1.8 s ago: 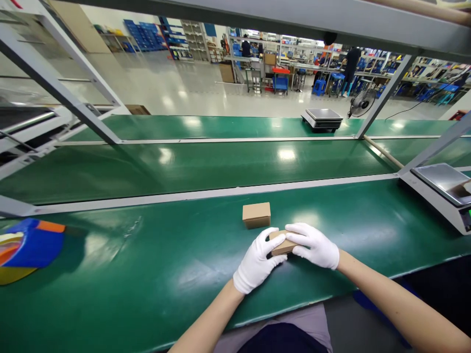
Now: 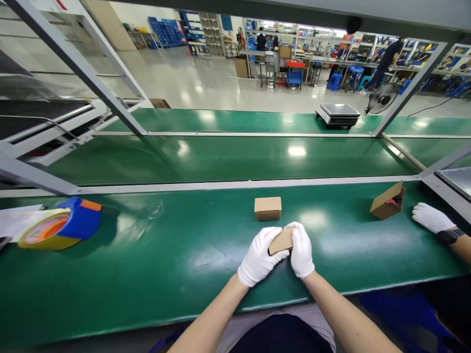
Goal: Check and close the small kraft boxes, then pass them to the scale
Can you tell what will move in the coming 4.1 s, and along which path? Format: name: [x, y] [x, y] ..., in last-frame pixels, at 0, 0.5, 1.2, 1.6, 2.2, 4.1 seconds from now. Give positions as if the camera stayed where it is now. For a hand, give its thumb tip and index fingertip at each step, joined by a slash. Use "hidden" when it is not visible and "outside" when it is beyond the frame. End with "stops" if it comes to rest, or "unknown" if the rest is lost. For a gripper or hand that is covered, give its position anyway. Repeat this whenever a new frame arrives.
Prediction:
small kraft box: [282, 241] [274, 225] [268, 208] stops
small kraft box: [388, 202] [387, 204] [285, 249] [285, 252] [282, 254] [273, 216]
small kraft box: hidden outside hidden hidden hidden [358, 221]
left hand: [286, 254]/[280, 231] [268, 231]/[268, 217] [274, 244]/[274, 227] [274, 250]/[281, 240] [282, 266]/[285, 249] [283, 263]/[286, 247]
right hand: [295, 232]/[287, 231] [405, 194]/[417, 187] [297, 238]/[287, 236] [299, 244]/[291, 239] [298, 263]/[287, 248] [366, 214]/[368, 217]

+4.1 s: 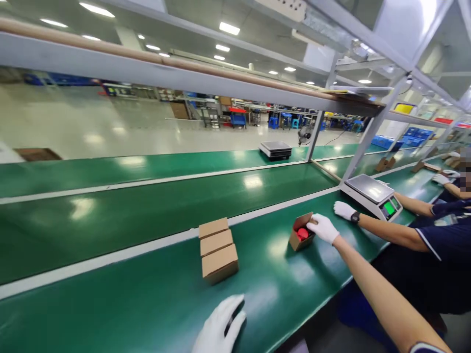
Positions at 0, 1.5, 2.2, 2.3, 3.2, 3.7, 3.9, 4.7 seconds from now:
small kraft box: [302, 233] [233, 295] [225, 282] stops
left hand: [240, 311]/[243, 290] [229, 313]/[236, 295] [212, 313]/[206, 294] stops
right hand: [307, 225]/[309, 227] [250, 297]/[237, 289] [257, 293]/[248, 287] stops

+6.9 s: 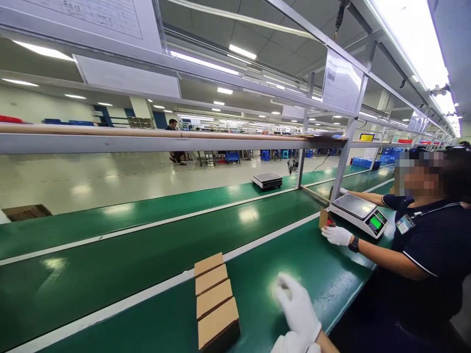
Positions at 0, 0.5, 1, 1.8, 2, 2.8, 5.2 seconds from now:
small kraft box: [326, 222] [319, 230] outside outside outside [223, 352] [223, 352]
right hand: [280, 289]/[278, 276] [317, 215]/[319, 216] [257, 330]/[248, 331] outside outside/[240, 349] outside/[236, 326] unknown

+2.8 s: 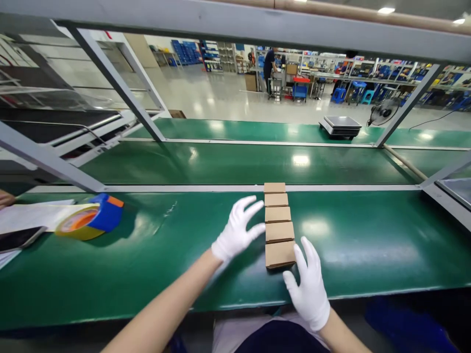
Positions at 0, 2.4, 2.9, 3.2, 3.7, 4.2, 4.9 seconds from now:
small kraft box: outside outside outside outside [329, 254] [304, 254] [297, 256]
right hand: [289, 267]/[292, 246] outside [237, 335]/[227, 313] [387, 214]/[383, 203] [337, 240]/[330, 237] [311, 251]/[303, 243] [307, 268]/[299, 251]

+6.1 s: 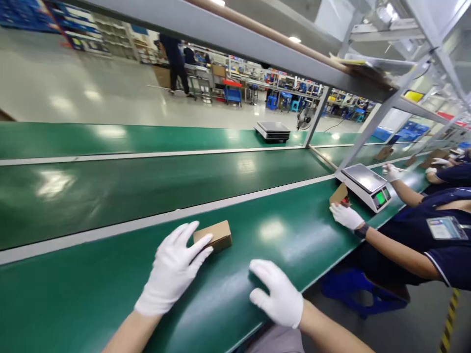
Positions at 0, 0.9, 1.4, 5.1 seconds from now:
small kraft box: [339, 197] [235, 277] [233, 284] [220, 249]
left hand: [208, 249]/[210, 239] [241, 284]/[214, 256] [221, 281]/[220, 261] unknown
right hand: [258, 289]/[256, 262] [250, 266]/[244, 262] [236, 276]/[233, 270] unknown

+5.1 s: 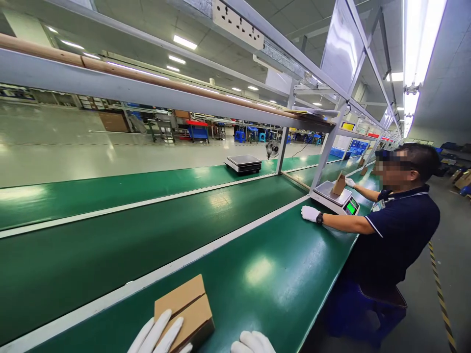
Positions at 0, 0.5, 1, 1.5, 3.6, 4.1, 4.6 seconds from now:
small kraft box: [339, 185] [339, 185] [339, 185] [339, 185] [339, 185] [272, 264] outside

